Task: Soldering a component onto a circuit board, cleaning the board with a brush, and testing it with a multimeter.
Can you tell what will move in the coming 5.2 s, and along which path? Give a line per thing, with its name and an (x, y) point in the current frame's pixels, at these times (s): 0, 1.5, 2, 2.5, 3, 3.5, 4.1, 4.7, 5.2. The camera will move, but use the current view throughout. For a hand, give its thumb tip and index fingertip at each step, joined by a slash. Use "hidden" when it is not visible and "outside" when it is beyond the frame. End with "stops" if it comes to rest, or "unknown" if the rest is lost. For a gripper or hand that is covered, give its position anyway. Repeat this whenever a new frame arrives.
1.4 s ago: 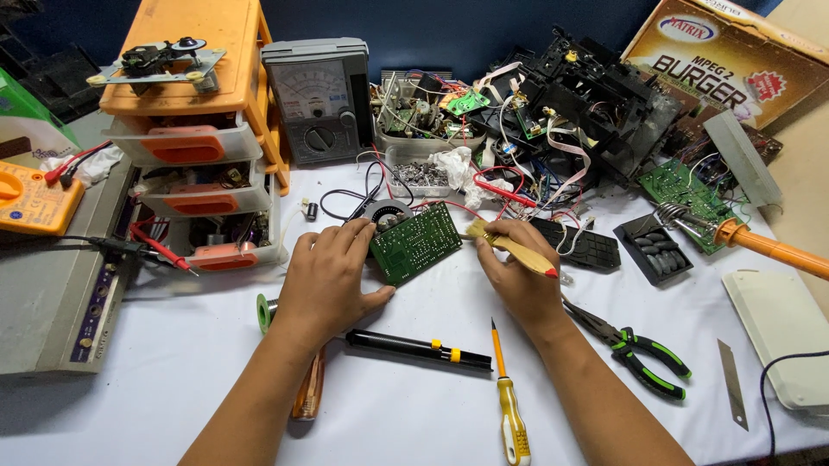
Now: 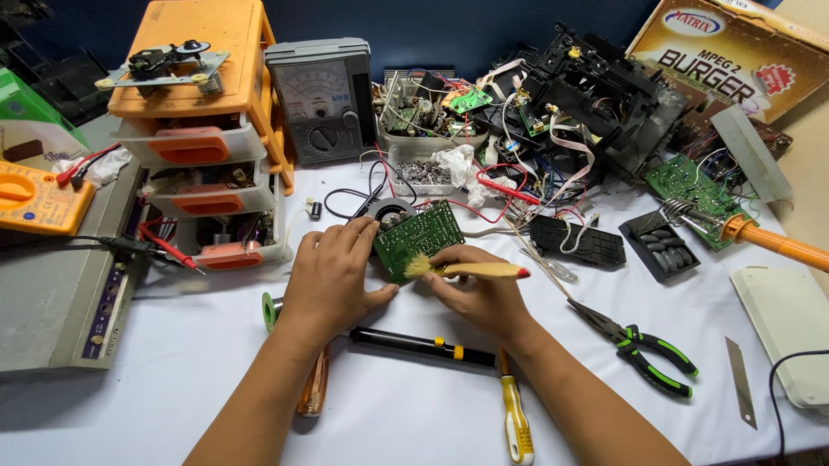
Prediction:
wooden brush with red tip: (469, 269) (501, 250) (501, 250) (510, 241) (513, 238) (519, 244) (506, 243) stops
right hand: (427, 276)/(430, 264) (468, 241)/(470, 232) (477, 235)/(476, 227) (482, 229)/(486, 218) (478, 227)/(485, 216) (484, 230)/(491, 211) (474, 239)/(470, 228) (479, 235)/(469, 222) (487, 233)/(476, 220)

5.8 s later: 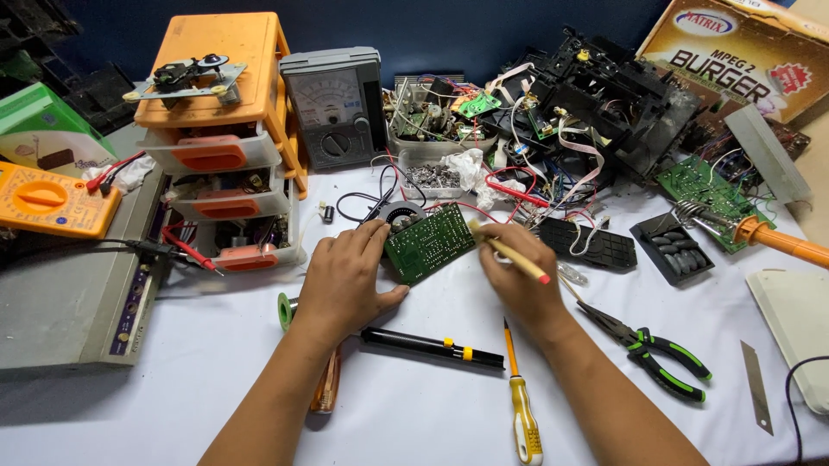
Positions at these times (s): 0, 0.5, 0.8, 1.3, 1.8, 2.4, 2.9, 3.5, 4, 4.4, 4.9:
wooden brush with red tip: (512, 254) (516, 245) (472, 266) (482, 261) (535, 199) (521, 231) (527, 229) (500, 231) (507, 223) (494, 229) (487, 235)
right hand: (484, 244)/(473, 233) (493, 233)/(482, 225) (437, 272)/(427, 255) (443, 260)/(439, 243) (486, 202)/(488, 187) (485, 217)/(485, 204) (493, 217)/(494, 199) (466, 226)/(462, 212) (475, 213)/(473, 199) (466, 218)/(459, 203) (448, 234)/(446, 218)

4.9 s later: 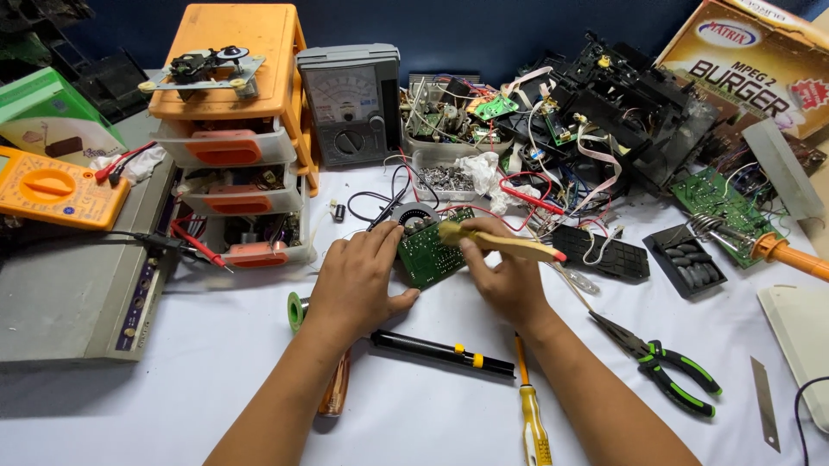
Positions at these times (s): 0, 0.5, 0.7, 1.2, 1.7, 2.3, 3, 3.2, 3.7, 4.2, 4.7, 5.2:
wooden brush with red tip: (503, 243) (521, 235) (489, 249) (478, 262) (501, 244) (484, 258) (526, 241) (515, 240) (513, 238) (498, 240) (495, 244) (489, 250)
right hand: (463, 240)/(461, 224) (488, 220)/(486, 207) (452, 245)/(450, 230) (445, 252)/(439, 239) (468, 231)/(465, 219) (452, 249)/(447, 232) (489, 228)/(500, 222) (487, 230)/(493, 217) (479, 234)/(486, 220) (470, 235)/(473, 222) (460, 241)/(462, 224) (449, 248)/(453, 232)

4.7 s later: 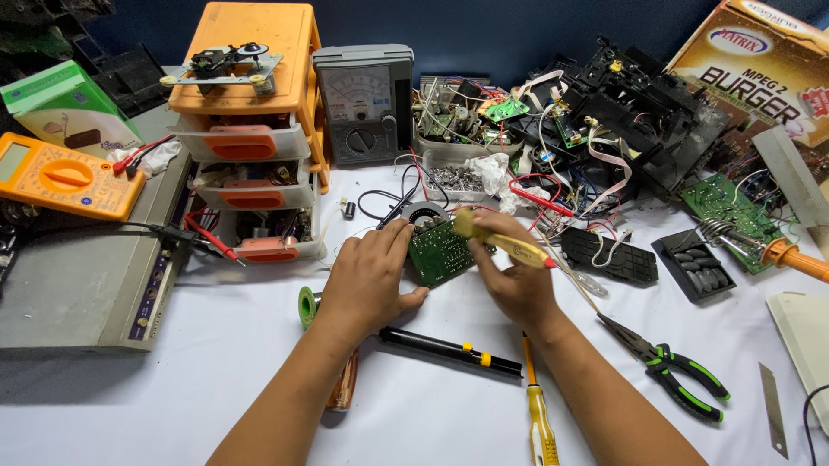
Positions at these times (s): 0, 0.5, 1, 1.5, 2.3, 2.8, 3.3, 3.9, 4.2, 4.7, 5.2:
wooden brush with red tip: (505, 243) (500, 249) (485, 248) (466, 271) (508, 239) (488, 266) (461, 282) (494, 255) (528, 231) (537, 225) (517, 234)
right hand: (471, 240)/(473, 223) (460, 246)/(464, 230) (448, 257)/(454, 244) (428, 272)/(430, 253) (470, 241)/(481, 229) (451, 267)/(451, 254) (455, 270)/(441, 269) (462, 257)/(458, 243) (509, 221)/(500, 213) (506, 223)/(502, 212) (478, 237)/(477, 220)

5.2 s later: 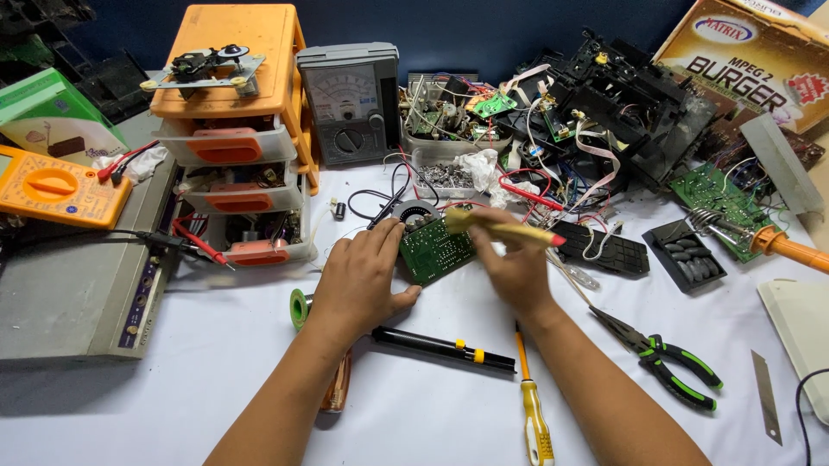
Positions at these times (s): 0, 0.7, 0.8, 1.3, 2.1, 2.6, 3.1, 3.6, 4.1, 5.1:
wooden brush with red tip: (505, 229) (530, 217) (517, 226) (519, 226) (473, 255) (495, 244) (499, 254) (508, 247) (518, 239) (533, 234)
right hand: (467, 233)/(465, 217) (499, 213)/(500, 199) (489, 221)/(487, 208) (492, 218)/(490, 208) (437, 260)/(431, 240) (469, 235)/(463, 224) (478, 246)/(470, 235) (484, 241)/(473, 230) (497, 232)/(484, 224) (506, 229)/(497, 218)

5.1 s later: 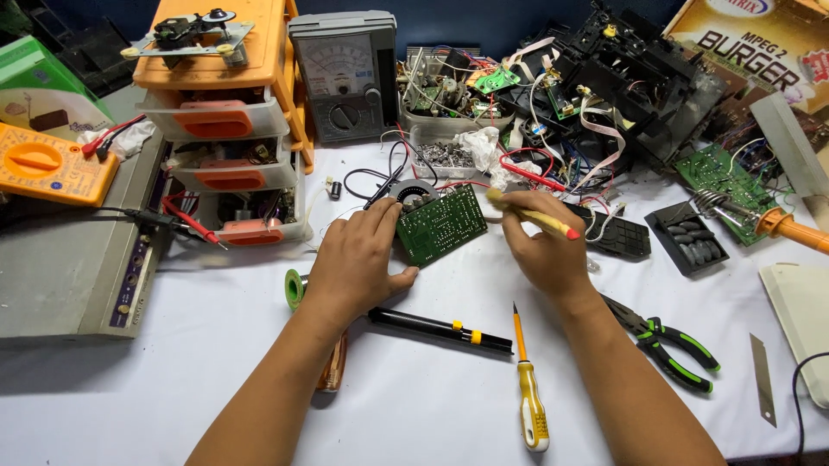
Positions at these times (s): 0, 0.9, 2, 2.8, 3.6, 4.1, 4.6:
wooden brush with red tip: (534, 215) (514, 223) (533, 285) stops
black multimeter probe: (385, 185) (385, 185) (385, 185) (385, 185) (385, 185) (374, 187) (306, 158)
left hand: (413, 269)/(397, 205) (412, 269)/(396, 205) (349, 205)/(340, 216) (287, 189)/(288, 169) (304, 199)/(305, 188) (317, 200)/(322, 188) (307, 183)/(293, 145)
right hand: (506, 210)/(497, 198) (479, 231)/(469, 219) (608, 278)/(604, 279) (562, 324)/(552, 305) (396, 159)/(389, 164) (399, 151)/(399, 162) (352, 122)/(308, 121)

